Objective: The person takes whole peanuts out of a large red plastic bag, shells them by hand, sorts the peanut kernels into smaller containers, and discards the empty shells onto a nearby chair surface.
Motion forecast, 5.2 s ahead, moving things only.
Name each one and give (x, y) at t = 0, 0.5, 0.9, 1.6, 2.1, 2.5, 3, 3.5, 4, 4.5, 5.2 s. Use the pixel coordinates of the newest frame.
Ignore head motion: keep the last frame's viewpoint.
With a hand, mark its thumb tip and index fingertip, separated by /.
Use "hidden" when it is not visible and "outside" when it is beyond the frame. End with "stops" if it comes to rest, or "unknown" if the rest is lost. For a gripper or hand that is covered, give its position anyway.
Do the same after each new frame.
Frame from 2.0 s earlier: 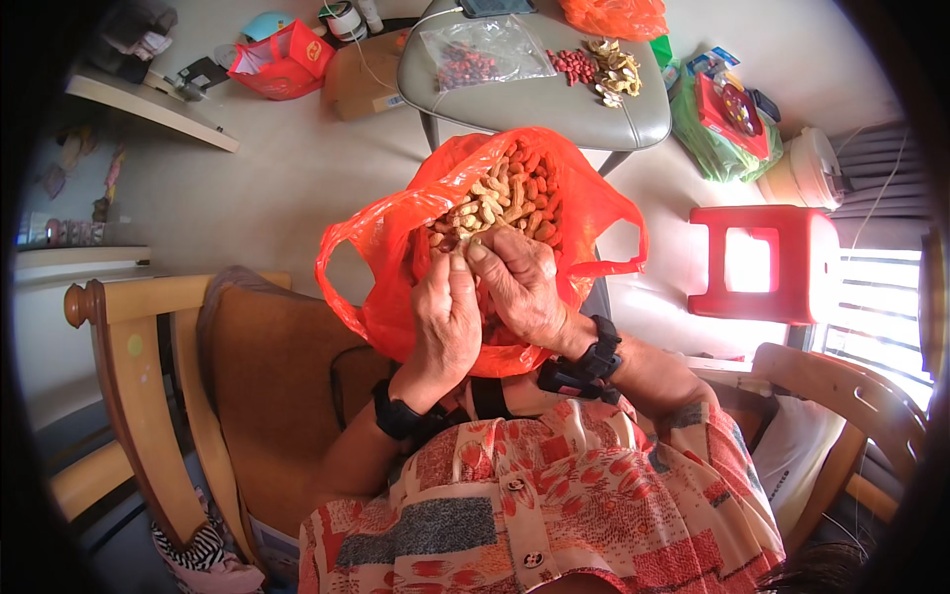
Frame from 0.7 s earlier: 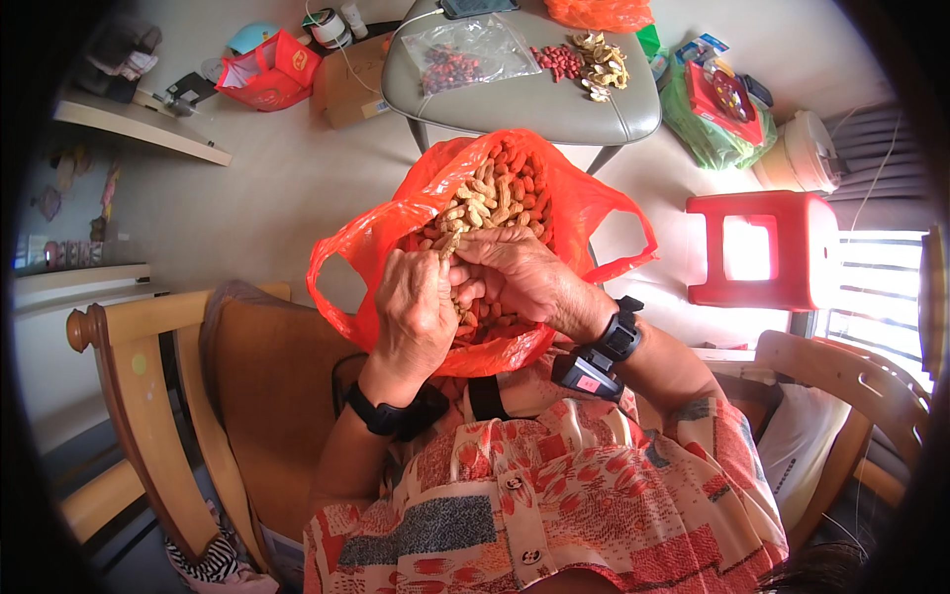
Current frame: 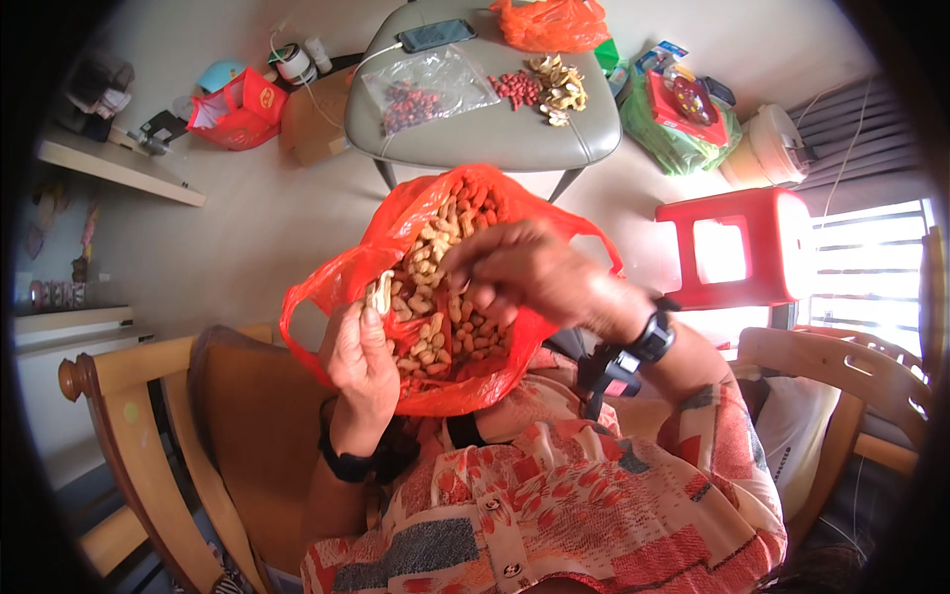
peanut pod: (380, 293) (407, 290) (435, 280) (561, 59) hidden hidden hidden hidden hidden hidden hidden
peanut pod: hidden hidden hidden hidden hidden hidden hidden (463, 307) (449, 314) (428, 307) (425, 293)
left hand: (370, 314)/(371, 299) (409, 305)/(404, 293) (426, 298)/(419, 286) (387, 326)/(380, 306) (393, 335)/(396, 316) (419, 359)/(408, 339) (422, 341)/(411, 315) (420, 343)/(406, 332) (446, 323)/(437, 312) (437, 322)/(436, 323) (408, 301)/(430, 301)
right hand: (479, 267)/(454, 273) (530, 94)/(543, 91) (482, 191)/(445, 174) (561, 57)/(560, 55) (520, 193)/(505, 185) (464, 263)/(468, 250) (496, 352)/(479, 339) (483, 340)/(478, 323) (459, 296)/(445, 300) (442, 311)/(437, 315) (440, 290)/(415, 296)

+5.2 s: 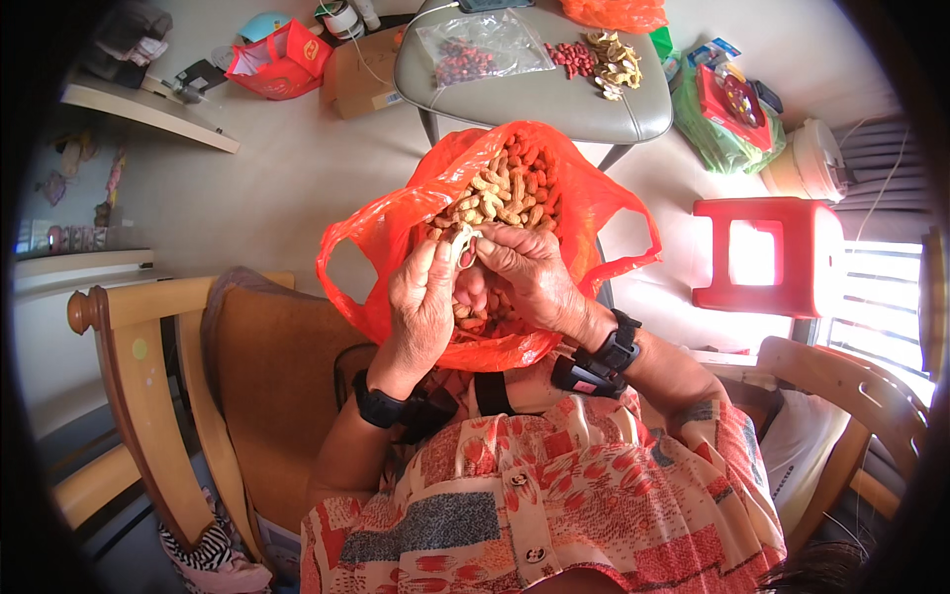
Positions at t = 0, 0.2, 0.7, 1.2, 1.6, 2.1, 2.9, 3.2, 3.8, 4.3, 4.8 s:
large red plastic bag of peanuts: (487, 235) (487, 235) (487, 235) (487, 235) (487, 235) (487, 235) (485, 251) (494, 244) (484, 257) (486, 251) (489, 246)
peanut pod: (465, 242) (461, 241) (445, 231) (432, 245) (446, 241) hidden hidden hidden hidden hidden hidden
red peanut kernels: hidden hidden (482, 253) (600, 76) (586, 54) hidden hidden hidden hidden hidden hidden
left hand: (448, 248)/(469, 251) (461, 258)/(455, 249) (436, 246)/(443, 234) (413, 254)/(422, 267) (435, 248)/(439, 260) (496, 247)/(494, 230) (414, 284)/(366, 256) (421, 290)/(414, 271) (415, 305)/(388, 268) (443, 286)/(447, 268) (461, 260)/(454, 254)
right hand: (480, 241)/(454, 244) (482, 238)/(450, 244) (492, 218)/(453, 227) (614, 82)/(599, 83) (595, 49)/(588, 56) (541, 238)/(533, 228) (579, 143)/(561, 122) (515, 358)/(499, 329) (488, 395)/(466, 367) (496, 363)/(485, 342) (512, 326)/(501, 302)

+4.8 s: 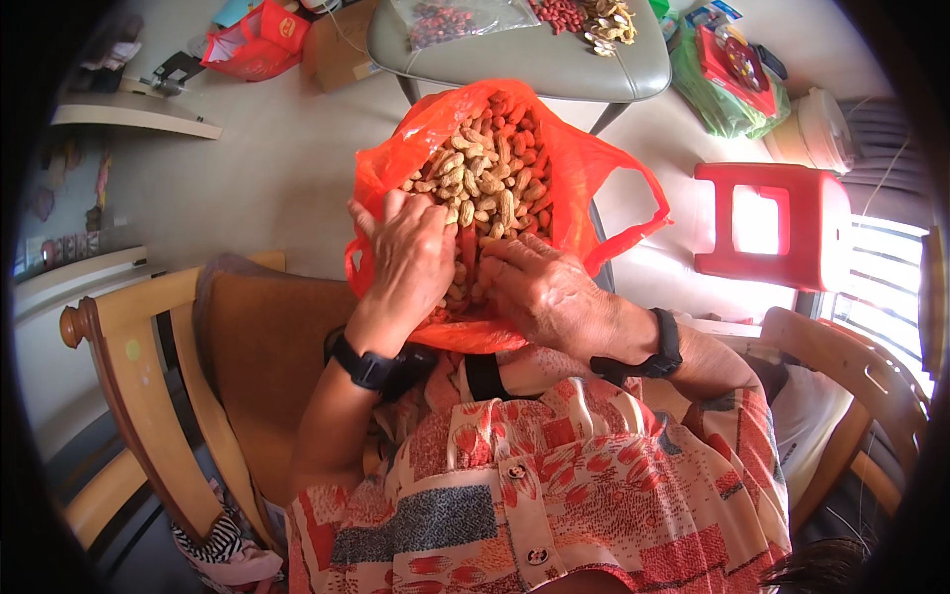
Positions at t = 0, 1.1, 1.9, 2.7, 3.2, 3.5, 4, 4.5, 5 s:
peanut pod: hidden (473, 237) (439, 223) (426, 202) (433, 201) (421, 200) (424, 220) (460, 198) hidden
left hand: (449, 228)/(442, 221) (467, 250)/(461, 248) (440, 234)/(448, 236) (408, 208)/(430, 212) (429, 214)/(430, 207) (403, 202)/(418, 203) (397, 217)/(410, 233) (438, 194)/(445, 213) (410, 224)/(406, 208)
right hand: (504, 298)/(492, 272) (476, 243)/(470, 245) (453, 221)/(448, 235) (452, 206)/(426, 201) (464, 185)/(431, 191) (473, 187)/(443, 192) (581, 10)/(575, 10) (516, 107)/(484, 82) (580, 14)/(568, 3)

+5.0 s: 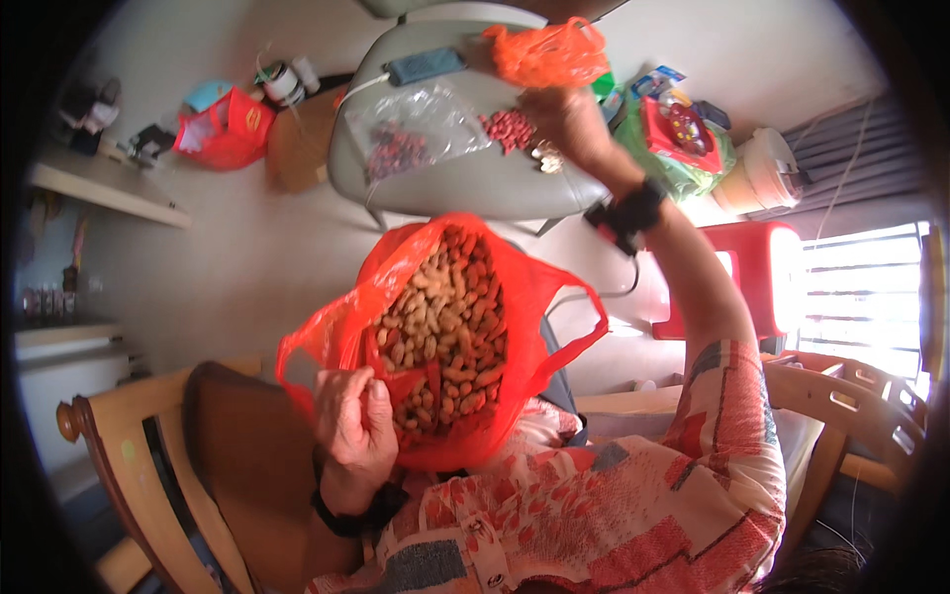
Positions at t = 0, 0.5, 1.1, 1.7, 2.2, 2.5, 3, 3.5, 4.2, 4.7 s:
large red plastic bag of peanuts: (442, 342) (442, 342) (436, 356) (436, 354) (429, 357) (431, 359) (429, 364) stops
left hand: (381, 388)/(376, 374) (365, 411)/(360, 403) (410, 451)/(402, 442) (410, 437)/(398, 397) (403, 444)/(384, 427) (403, 452)/(392, 439) (392, 456)/(386, 450) (380, 426)/(380, 415) (370, 418)/(361, 403) (399, 439)/(388, 431)
right hand: (522, 136)/(510, 126) (552, 99)/(543, 83) (514, 453)/(498, 441) (517, 452)/(503, 435) (515, 449)/(503, 437) (515, 448)/(502, 436) (514, 451)/(503, 439) (514, 450)/(500, 439) (509, 448)/(497, 440) (509, 451)/(493, 441)

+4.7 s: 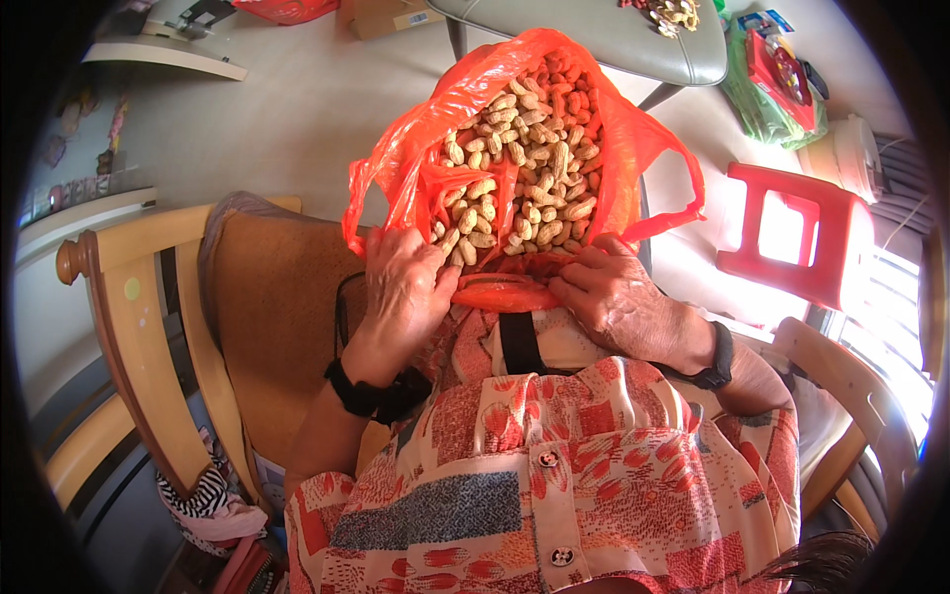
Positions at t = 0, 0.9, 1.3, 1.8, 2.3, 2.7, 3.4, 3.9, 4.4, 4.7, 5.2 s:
peanut pod with dark interior: hidden hidden (465, 254) (521, 224) (507, 190) (503, 188) (494, 183) (485, 184) (483, 183) (449, 224) hidden
dark peanut kernel: hidden hidden hidden hidden hidden hidden (500, 189) (491, 186) (513, 197) (523, 194) hidden
left hand: (451, 268)/(441, 254) (450, 264)/(439, 259) (470, 263)/(458, 259) (516, 254)/(506, 247) (513, 206)/(518, 206) (504, 199)/(500, 200) (473, 180)/(501, 194) (476, 192)/(473, 204) (465, 195)/(466, 184) (437, 227)/(439, 227) (431, 234)/(421, 210)
right hand: (579, 308)/(563, 289) (573, 303)/(563, 287) (551, 283)/(534, 251) (522, 237)/(519, 236) (523, 186)/(505, 200) (517, 193)/(499, 201) (520, 182)/(481, 173) (529, 169)/(492, 173) (525, 165)/(489, 175) (543, 187)/(509, 179) (648, 3)/(637, 9)

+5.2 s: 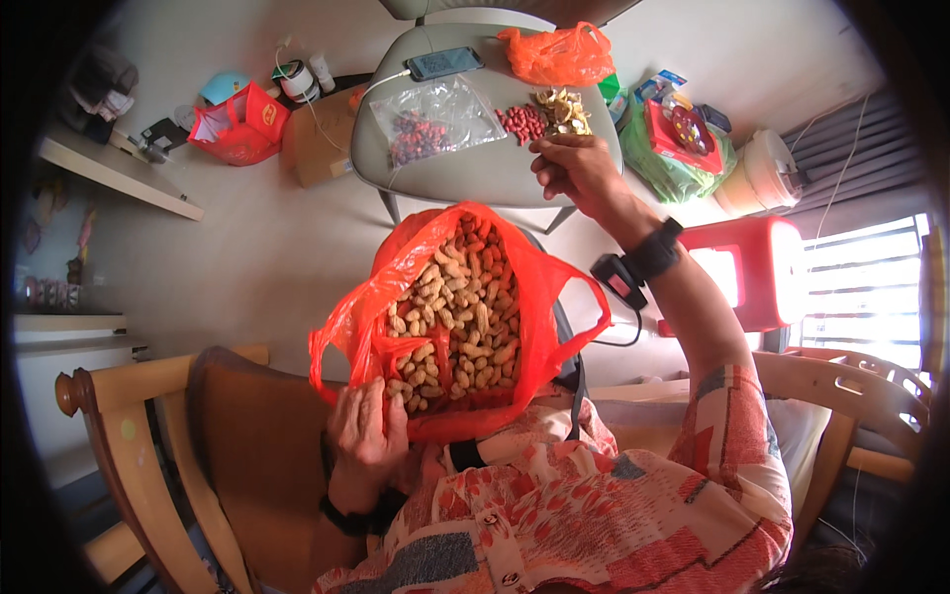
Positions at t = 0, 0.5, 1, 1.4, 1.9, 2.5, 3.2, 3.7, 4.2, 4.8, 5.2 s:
left hand: (392, 397)/(380, 381) (366, 391)/(359, 374) (366, 390)/(359, 374) (378, 382)/(375, 365) (369, 342)/(364, 320) (384, 374)/(387, 353) (400, 397)/(392, 388) (417, 392)/(420, 377) (408, 394)/(399, 381) (401, 343)/(402, 326) (475, 396)/(469, 359)
right hand: (539, 144)/(531, 152) (500, 94)/(503, 98) (500, 105)/(503, 104) (484, 150)/(470, 148) (528, 366)/(502, 352) (528, 386)/(508, 359) (533, 394)/(509, 366) (536, 392)/(510, 362) (535, 390)/(511, 362) (536, 387)/(515, 358) (556, 389)/(552, 372)

